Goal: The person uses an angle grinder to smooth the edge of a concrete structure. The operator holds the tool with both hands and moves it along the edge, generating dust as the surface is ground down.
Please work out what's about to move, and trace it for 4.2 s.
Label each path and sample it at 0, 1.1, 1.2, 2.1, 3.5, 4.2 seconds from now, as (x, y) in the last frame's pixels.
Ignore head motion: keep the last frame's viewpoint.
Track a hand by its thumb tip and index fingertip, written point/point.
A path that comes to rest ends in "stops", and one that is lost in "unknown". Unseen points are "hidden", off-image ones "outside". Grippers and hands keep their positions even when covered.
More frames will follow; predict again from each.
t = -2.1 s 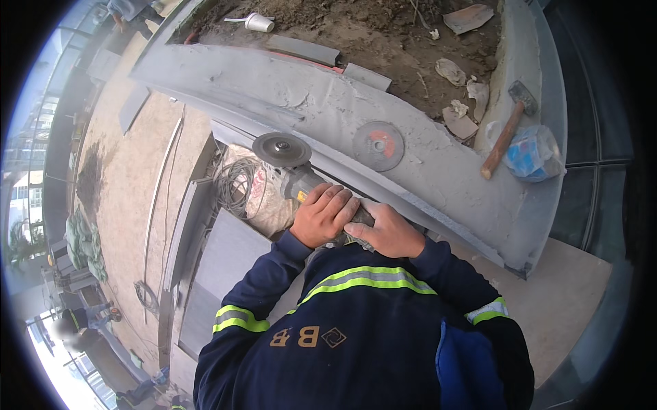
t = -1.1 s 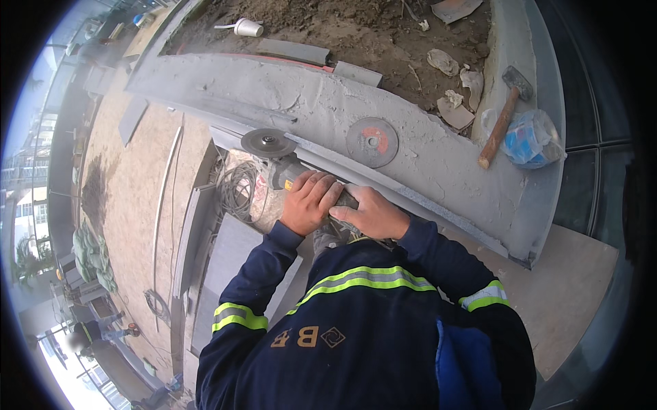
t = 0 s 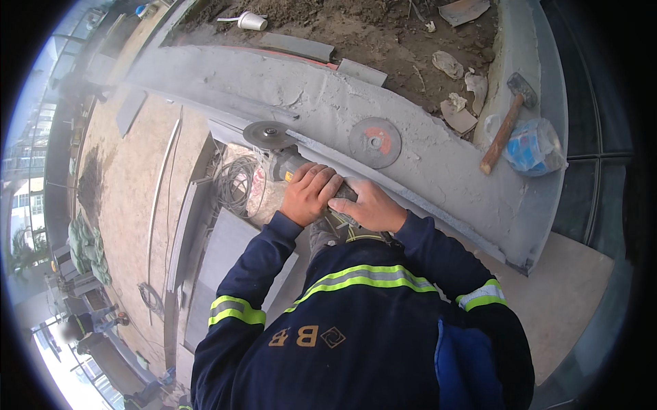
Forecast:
gray angle grinder: (294, 168) (298, 172) (297, 169) (312, 191) (304, 173) (308, 175)
left hand: (331, 196)/(338, 175) (338, 202)/(345, 182) (336, 200)/(343, 179) (353, 220)/(363, 202) (343, 203)/(351, 184) (348, 208)/(357, 188)
right hand: (334, 207)/(338, 193) (339, 212)/(342, 196) (336, 207)/(341, 194) (359, 236)/(361, 217) (345, 215)/(351, 199) (351, 218)/(355, 197)

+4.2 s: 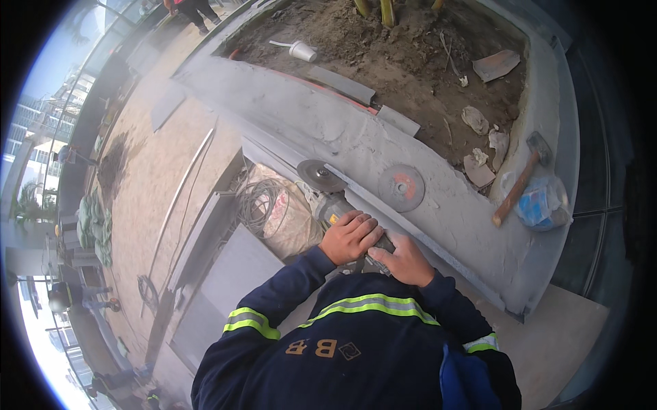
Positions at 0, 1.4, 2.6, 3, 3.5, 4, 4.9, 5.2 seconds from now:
gray angle grinder: (337, 208) (350, 229) (354, 236) (346, 222) (344, 217) (347, 219) (359, 242) (349, 221)
left hand: (368, 244)/(379, 227) (383, 261)/(393, 247) (386, 265)/(399, 253) (377, 256)/(388, 240) (373, 249)/(385, 233) (376, 251)/(389, 235) (387, 273)/(400, 261) (376, 253)/(388, 237)
right hand: (370, 252)/(376, 235) (384, 272)/(389, 258) (389, 282)/(393, 265) (378, 267)/(384, 254) (374, 262)/(381, 253) (378, 262)/(382, 246) (390, 288)/(396, 272) (380, 264)/(384, 252)

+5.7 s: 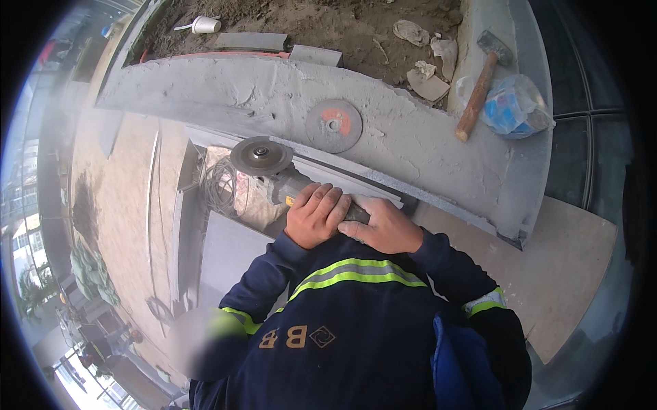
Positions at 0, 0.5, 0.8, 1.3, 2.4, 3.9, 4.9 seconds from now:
gray angle grinder: (294, 189) (303, 197) (290, 181) (292, 178) (295, 183) (317, 203) (306, 186)
left hand: (338, 213)/(346, 194) (349, 221)/(358, 203) (336, 206)/(342, 186) (336, 206)/(343, 184) (340, 208)/(347, 187) (360, 228)/(370, 211) (350, 211)/(357, 192)
right hand: (342, 228)/(347, 207) (355, 239)/(359, 216) (337, 217)/(342, 200) (338, 217)/(340, 195) (342, 221)/(345, 202) (366, 247)/(368, 221) (352, 225)/(357, 206)

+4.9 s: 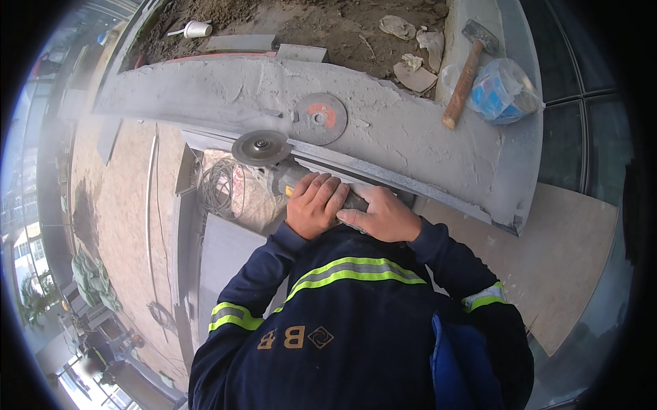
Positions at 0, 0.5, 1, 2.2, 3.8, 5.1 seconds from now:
gray angle grinder: (294, 179) (295, 180) (306, 192) (306, 188) (320, 204) (310, 184)
left hand: (339, 204)/(345, 184) (340, 204)/(347, 185) (353, 216)/(361, 196) (351, 212)/(358, 193) (365, 228)/(377, 210) (355, 212)/(364, 193)
right hand: (340, 217)/(346, 198) (343, 217)/(350, 201) (359, 231)/(362, 212) (356, 228)/(358, 207) (371, 246)/(372, 221) (360, 227)/(364, 206)

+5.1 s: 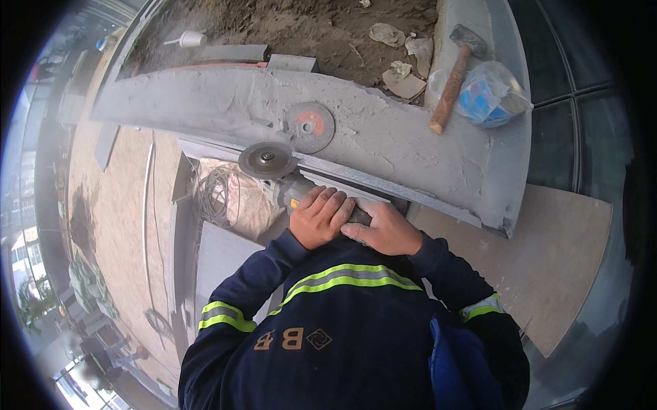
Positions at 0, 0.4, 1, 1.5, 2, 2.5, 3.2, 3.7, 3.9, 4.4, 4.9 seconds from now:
gray angle grinder: (299, 192) (310, 205) (306, 202) (251, 177) (299, 201) (317, 203) (307, 193) (319, 204) (310, 194) (324, 207) (320, 206)
left hand: (343, 218)/(352, 199) (353, 229)/(363, 210) (353, 227)/(362, 209) (296, 204)/(298, 182) (344, 223)/(352, 204) (362, 230)/(372, 213) (349, 212)/(356, 193) (364, 223)/(371, 206) (353, 212)/(361, 194) (368, 225)/(376, 209) (364, 225)/(372, 208)
right hand: (347, 233)/(352, 212) (357, 245)/(361, 221) (356, 245)/(360, 224) (293, 216)/(303, 200) (349, 241)/(352, 221) (366, 247)/(373, 216) (368, 219)/(370, 208) (382, 232)/(384, 219) (368, 226)/(373, 207) (386, 237)/(389, 221) (383, 233)/(385, 220)

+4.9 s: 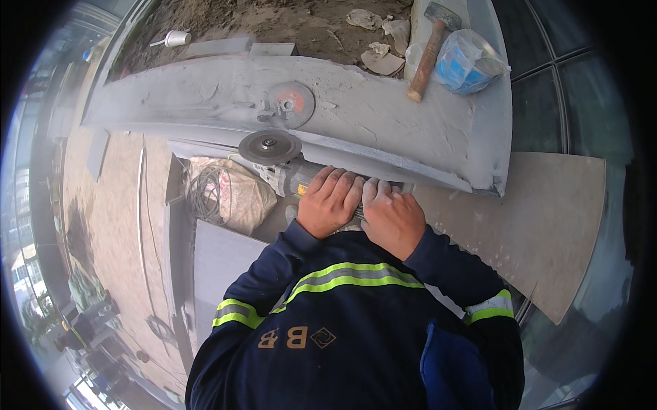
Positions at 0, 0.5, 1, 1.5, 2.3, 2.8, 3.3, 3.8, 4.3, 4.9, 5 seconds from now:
gray angle grinder: (306, 179) (298, 173) (300, 168) (310, 179) (307, 172) (306, 169) (313, 175) (323, 183) (324, 180) (324, 183) (313, 171)
left hand: (352, 197)/(358, 177) (344, 188)/(349, 169) (345, 185)/(351, 165) (354, 194)/(360, 175) (354, 187)/(359, 169) (351, 184)/(357, 167) (359, 190)/(364, 173) (368, 196)/(375, 178) (369, 197)/(376, 178) (371, 200)/(377, 181) (361, 190)/(367, 170)
right hand: (372, 204)/(373, 190) (363, 196)/(365, 183) (364, 193)/(366, 180) (372, 204)/(374, 189) (373, 196)/(373, 185) (371, 193)/(371, 182) (380, 200)/(379, 190) (391, 208)/(390, 195) (387, 212)/(389, 195) (387, 218)/(391, 198) (379, 205)/(381, 188)

